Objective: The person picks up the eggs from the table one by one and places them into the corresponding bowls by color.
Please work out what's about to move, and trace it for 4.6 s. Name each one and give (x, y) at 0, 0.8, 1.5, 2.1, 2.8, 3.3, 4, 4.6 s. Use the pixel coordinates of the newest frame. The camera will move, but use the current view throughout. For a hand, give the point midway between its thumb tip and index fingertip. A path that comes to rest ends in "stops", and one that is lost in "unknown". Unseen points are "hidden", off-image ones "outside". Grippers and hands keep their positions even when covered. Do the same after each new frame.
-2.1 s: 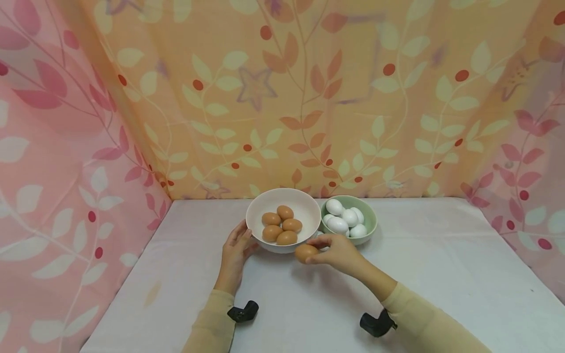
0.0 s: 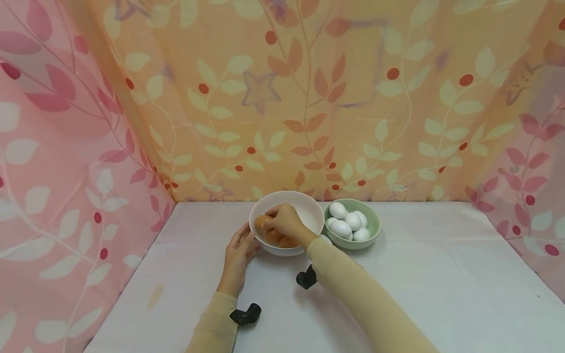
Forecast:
brown egg: (262, 224) (265, 229) (269, 233) stops
right hand: (260, 222) (260, 219) (284, 207) (309, 225) (326, 248) (329, 257) (324, 253) (320, 253)

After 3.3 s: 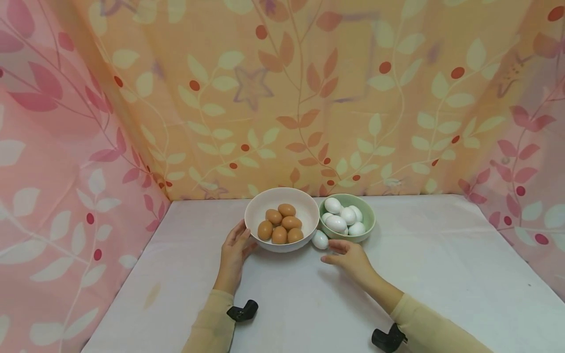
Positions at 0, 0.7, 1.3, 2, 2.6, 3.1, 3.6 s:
white egg: (320, 240) (317, 240) (315, 246) (311, 253) (314, 255) (349, 228) (356, 221)
right hand: (324, 252) (320, 249) (316, 248) (311, 252) (312, 253) (347, 225) (355, 218)

